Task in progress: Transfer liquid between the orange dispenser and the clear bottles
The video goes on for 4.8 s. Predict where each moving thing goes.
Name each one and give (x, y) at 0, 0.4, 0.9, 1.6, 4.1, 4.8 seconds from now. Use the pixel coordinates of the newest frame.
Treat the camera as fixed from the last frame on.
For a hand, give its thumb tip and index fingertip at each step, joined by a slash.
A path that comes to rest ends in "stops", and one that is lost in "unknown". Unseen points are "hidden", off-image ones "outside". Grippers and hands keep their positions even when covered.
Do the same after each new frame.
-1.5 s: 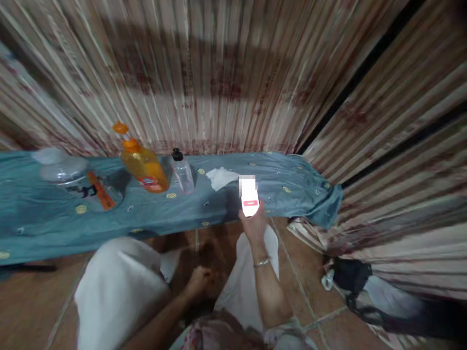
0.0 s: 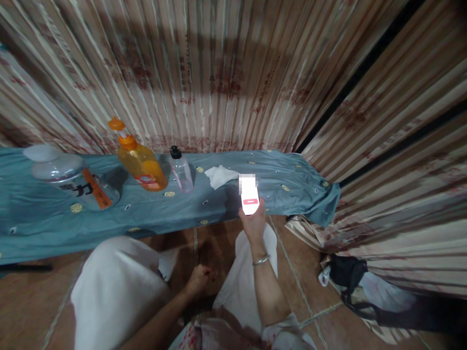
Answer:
smartphone: (249, 193) (272, 189) (302, 180) (302, 181) (297, 184) (297, 184)
orange pump with tube: (121, 132) (121, 132) (121, 132) (121, 132) (121, 132) (126, 142)
right hand: (242, 209)/(261, 198) (263, 202)/(284, 193) (293, 188)/(311, 184) (295, 190)/(310, 186) (168, 241)/(165, 227) (123, 163)/(138, 142)

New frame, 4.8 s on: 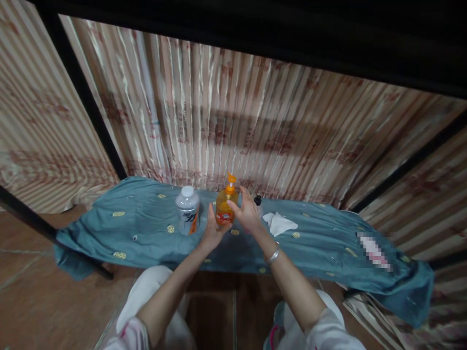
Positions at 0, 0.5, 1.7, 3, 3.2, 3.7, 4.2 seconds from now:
orange dispenser bottle: (226, 205) (225, 206) (225, 219) stops
orange pump with tube: (231, 185) (228, 187) (228, 194) stops
left hand: (232, 224)/(212, 203) (235, 212)/(217, 191) (234, 223)/(220, 202) stops
right hand: (228, 200)/(236, 185) (221, 194)/(227, 192) (223, 206)/(225, 198) stops

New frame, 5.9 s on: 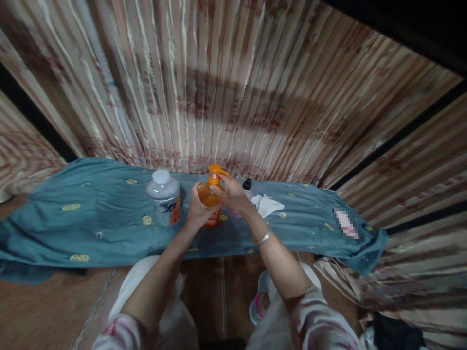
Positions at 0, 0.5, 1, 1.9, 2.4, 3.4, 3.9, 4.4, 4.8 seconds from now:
small clear bottle with black cap: (244, 194) (244, 194) (244, 194) (244, 194) (244, 194) (249, 185) stops
white tissue: (267, 205) (267, 205) (267, 205) (267, 205) (267, 205) (267, 205) (268, 202) (264, 207) (255, 228)
right hand: (207, 186)/(209, 179) (207, 186)/(212, 178) (206, 189)/(210, 182) (245, 207)/(242, 198) (249, 208)/(254, 195) (240, 197)/(251, 190) (262, 201)/(265, 201) (285, 201)/(286, 201) (270, 216)/(270, 212)

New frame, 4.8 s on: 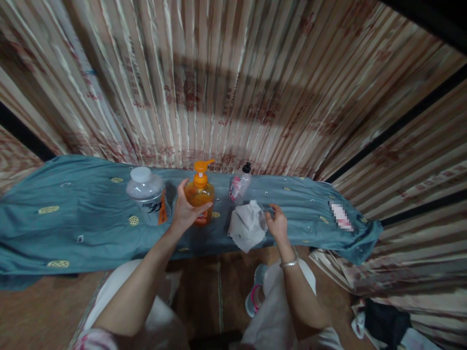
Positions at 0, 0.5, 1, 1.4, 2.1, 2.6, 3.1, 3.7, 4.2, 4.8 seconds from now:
orange pump with tube: (201, 172) (201, 172) (201, 172) (201, 172) (203, 174) (199, 172) (203, 174) (260, 149) (315, 157) (278, 220)
right hand: (263, 211)/(264, 208) (236, 213)/(233, 210) (252, 222)/(249, 219) (249, 224)/(243, 213) (205, 191)/(215, 175) (198, 184)/(198, 180) (194, 187)/(203, 177) (244, 160)/(248, 156) (300, 159)/(298, 160) (273, 209)/(271, 214)

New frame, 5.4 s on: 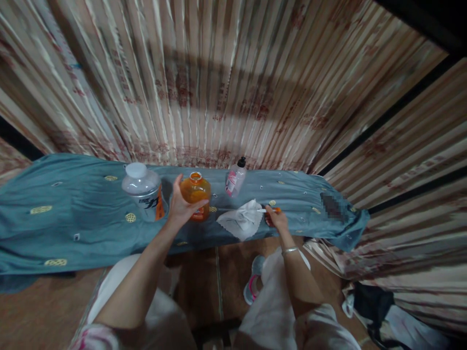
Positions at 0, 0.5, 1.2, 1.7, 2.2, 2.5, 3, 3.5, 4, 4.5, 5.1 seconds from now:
orange pump with tube: (272, 211) (271, 213) (272, 215) (272, 215) (272, 215) (272, 215) (272, 215) (272, 215) (272, 215) (259, 216) (247, 233)
small clear bottle with black cap: (236, 178) (236, 178) (236, 178) (236, 178) (236, 178) (236, 178) (233, 177) (202, 173) (200, 168) stops
white tissue: (242, 220) (242, 220) (242, 220) (242, 220) (242, 220) (242, 220) (242, 220) (242, 220) (242, 220) (240, 222) (214, 224)
left hand: (208, 201)/(182, 174) (209, 203)/(175, 171) (211, 208)/(179, 174) (205, 219)/(176, 186) (190, 228)/(177, 204) (188, 226)/(174, 203) (184, 233)/(172, 215) (188, 229)/(178, 210) (194, 234)/(195, 223) (218, 218)/(227, 217) (168, 230)/(168, 219)
right hand: (266, 205)/(265, 213) (266, 212)/(269, 223) (196, 212)/(207, 191) (192, 208)/(203, 195) (184, 206)/(200, 191) (204, 208)/(220, 194) (226, 183)/(233, 177) (197, 184)/(202, 179) (231, 197)/(229, 185) (255, 217)/(249, 214) (240, 216)/(244, 206)

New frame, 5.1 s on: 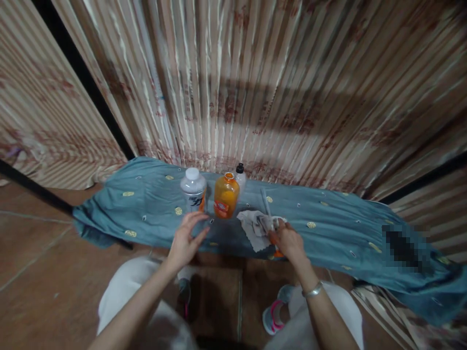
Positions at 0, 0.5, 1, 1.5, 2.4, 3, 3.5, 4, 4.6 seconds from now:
orange pump with tube: (278, 248) (274, 247) (269, 247) (264, 246) (264, 246) (264, 246) (264, 246) (264, 246) hidden
white bottle cap: (192, 173) (192, 173) (189, 176) (190, 177) (190, 177) (188, 178) (189, 164) (254, 203) (249, 203)
left hand: (207, 225)/(208, 216) (207, 198)/(177, 176) (204, 198)/(184, 180) (202, 201)/(186, 183) stops
right hand: (272, 229)/(277, 220) (195, 177)/(205, 176) (178, 176)/(196, 176) (180, 180)/(192, 175) (184, 180)/(196, 174) (187, 187)/(190, 178) (193, 174)/(186, 168) (249, 199)/(254, 201) (249, 202)/(251, 195)

